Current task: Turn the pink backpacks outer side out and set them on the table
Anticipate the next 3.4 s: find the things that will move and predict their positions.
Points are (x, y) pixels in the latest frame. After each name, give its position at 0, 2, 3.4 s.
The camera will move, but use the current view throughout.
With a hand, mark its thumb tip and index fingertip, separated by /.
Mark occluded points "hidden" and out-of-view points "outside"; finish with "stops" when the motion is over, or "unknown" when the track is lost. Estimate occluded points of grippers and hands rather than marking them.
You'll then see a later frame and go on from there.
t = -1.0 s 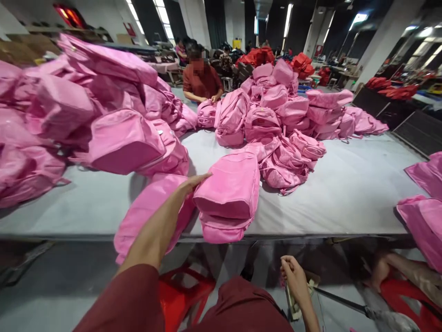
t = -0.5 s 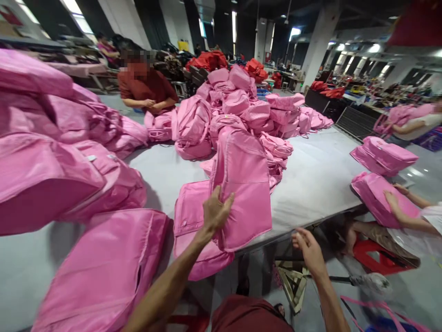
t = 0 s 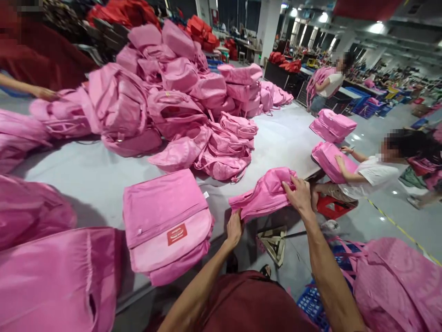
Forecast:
pink checkered backpack: (266, 194) (262, 206) (323, 222)
right hand: (283, 180)/(287, 174) (273, 204)/(273, 192) (342, 204)/(343, 219)

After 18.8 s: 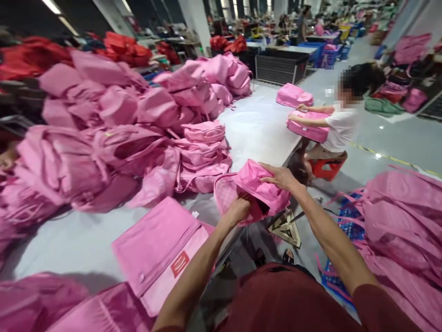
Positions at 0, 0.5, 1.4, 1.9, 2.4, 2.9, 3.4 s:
pink checkered backpack: (252, 192) (262, 194) (297, 215) (308, 198) (304, 208) (306, 215) (297, 210)
right hand: (262, 179)/(259, 164) (260, 200)/(267, 182) (335, 210)/(333, 216) unknown

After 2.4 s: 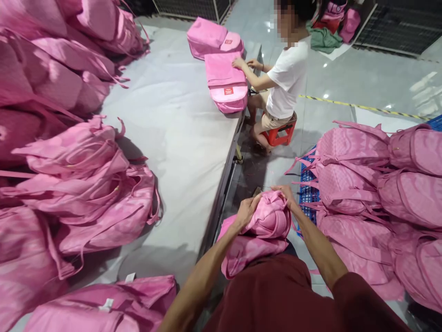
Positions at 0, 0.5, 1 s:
left hand: (262, 192)/(256, 206) (262, 195)/(258, 205) (231, 207)/(225, 211)

